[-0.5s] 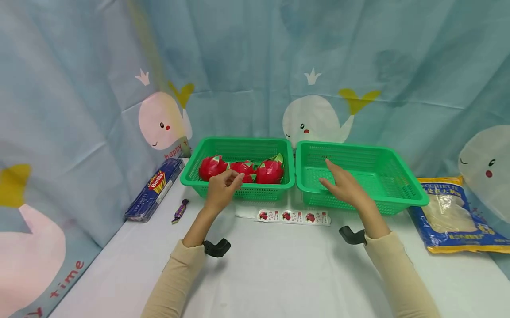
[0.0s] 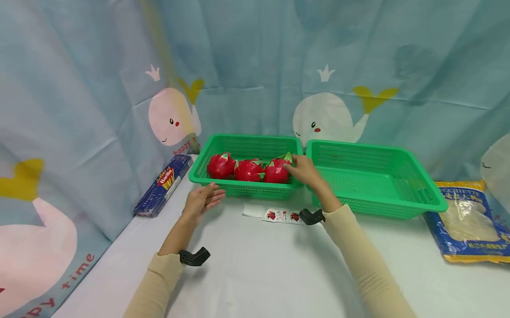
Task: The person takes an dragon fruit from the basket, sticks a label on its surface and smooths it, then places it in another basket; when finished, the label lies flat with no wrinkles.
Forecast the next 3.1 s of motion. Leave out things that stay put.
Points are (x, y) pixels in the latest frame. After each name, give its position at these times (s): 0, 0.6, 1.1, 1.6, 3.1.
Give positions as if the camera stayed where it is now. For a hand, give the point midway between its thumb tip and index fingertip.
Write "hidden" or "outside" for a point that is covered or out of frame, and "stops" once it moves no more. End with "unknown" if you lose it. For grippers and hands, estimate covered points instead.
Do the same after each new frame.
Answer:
red dragon fruit: (277, 171) (273, 172) (275, 171) (275, 171) (286, 156)
right hand: (282, 167) (273, 158) (272, 160) (272, 162) (278, 137)

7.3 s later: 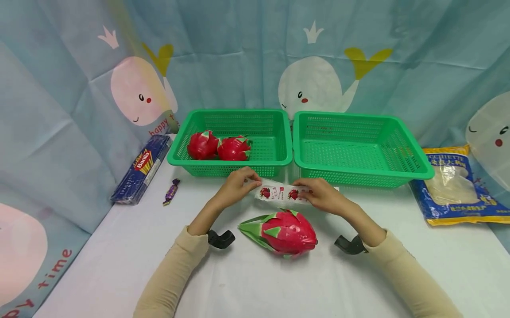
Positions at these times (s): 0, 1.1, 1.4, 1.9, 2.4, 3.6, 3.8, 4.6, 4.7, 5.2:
dragon fruit sticker label: (271, 193) (288, 192) (298, 180) (299, 187) (295, 202) (296, 235) (297, 236) (297, 237) (297, 235) (293, 236)
left hand: (257, 185) (269, 181) (262, 187) (282, 180) (280, 198) (278, 232) (286, 233) (286, 236) (286, 237) (273, 230)
right hand: (291, 194) (282, 188) (295, 174) (293, 180) (304, 205) (304, 221) (301, 228) (304, 237) (305, 235) (280, 233)

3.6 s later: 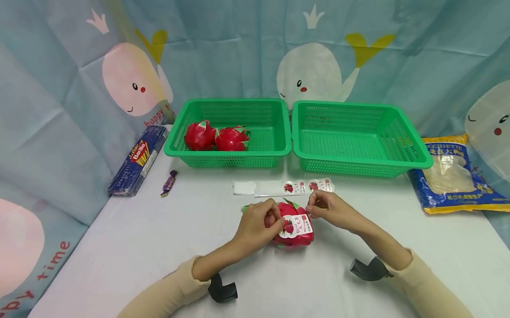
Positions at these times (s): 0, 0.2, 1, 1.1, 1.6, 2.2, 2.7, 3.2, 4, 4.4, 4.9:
red dragon fruit: (288, 226) (288, 225) (289, 225) (289, 226) (285, 226) (295, 206) (369, 130) (385, 140) (376, 150) (380, 149) (380, 149)
dragon fruit sticker label: (296, 226) (297, 227) (297, 228) (297, 227) (293, 228) (310, 204) (382, 128) (390, 137) (386, 143) stops
left hand: (277, 223) (286, 224) (286, 228) (286, 229) (273, 222) (213, 158) (210, 157) stops
right hand: (304, 212) (301, 219) (303, 228) (305, 227) (280, 224) (296, 200) (373, 123) (384, 136) (359, 125) (265, 129) (232, 129)

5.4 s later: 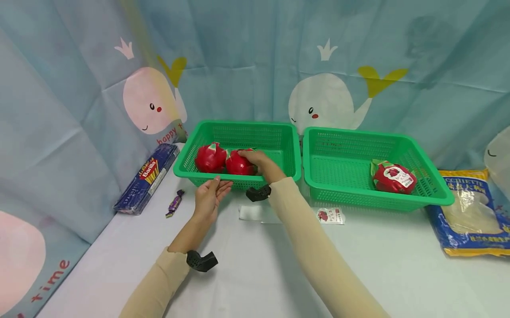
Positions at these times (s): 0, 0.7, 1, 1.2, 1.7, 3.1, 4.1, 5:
red dragon fruit: (241, 163) (278, 155) (310, 191) (315, 233) (312, 272) stops
white label backing strip: (275, 215) (275, 215) (275, 215) (275, 215) (275, 215) (295, 219) (294, 214) (289, 222)
dragon fruit sticker label: (303, 215) (303, 215) (303, 215) (303, 215) (303, 215) (304, 223) (302, 212) (313, 203)
left hand: (215, 179) (215, 179) (214, 177) (214, 176) (215, 175) (233, 183) (281, 200) (282, 198)
right hand: (238, 155) (278, 142) (305, 176) (305, 219) (294, 261) (294, 216) (292, 207) (309, 195)

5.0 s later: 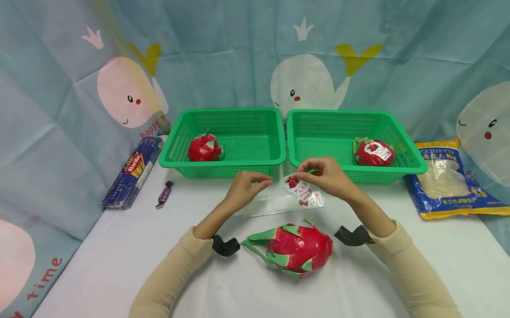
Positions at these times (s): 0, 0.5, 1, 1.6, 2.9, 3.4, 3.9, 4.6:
dragon fruit sticker label: (297, 185) (299, 194) (318, 227) (319, 242) (316, 241) (314, 243) (314, 244) hidden
left hand: (269, 182) (287, 187) (299, 224) (300, 242) (306, 243) (306, 246) (267, 192) (214, 166)
right hand: (293, 177) (294, 186) (321, 217) (316, 232) (324, 241) (322, 246) (309, 221) (275, 248)

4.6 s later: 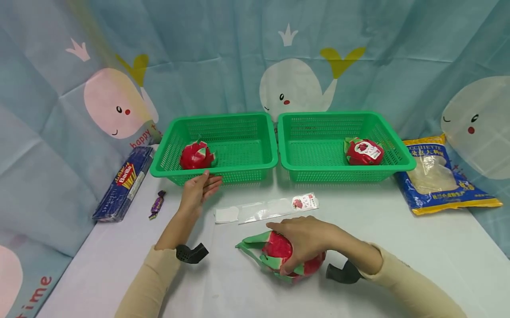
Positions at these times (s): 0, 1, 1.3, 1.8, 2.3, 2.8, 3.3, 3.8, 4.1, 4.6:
red dragon fruit: (292, 253) (328, 146) (336, 146) (331, 153) stops
red dragon fruit: (197, 156) (197, 156) (197, 156) (197, 156) (197, 156) (197, 156) (197, 156) (195, 158) (194, 159) (207, 143)
left hand: (206, 173) (200, 172) (200, 172) (199, 171) (191, 172) (189, 173) stops
right hand: (269, 252) (318, 126) (329, 127) (324, 147) (327, 144) (254, 128) (205, 146) (189, 153) (190, 152) (198, 133)

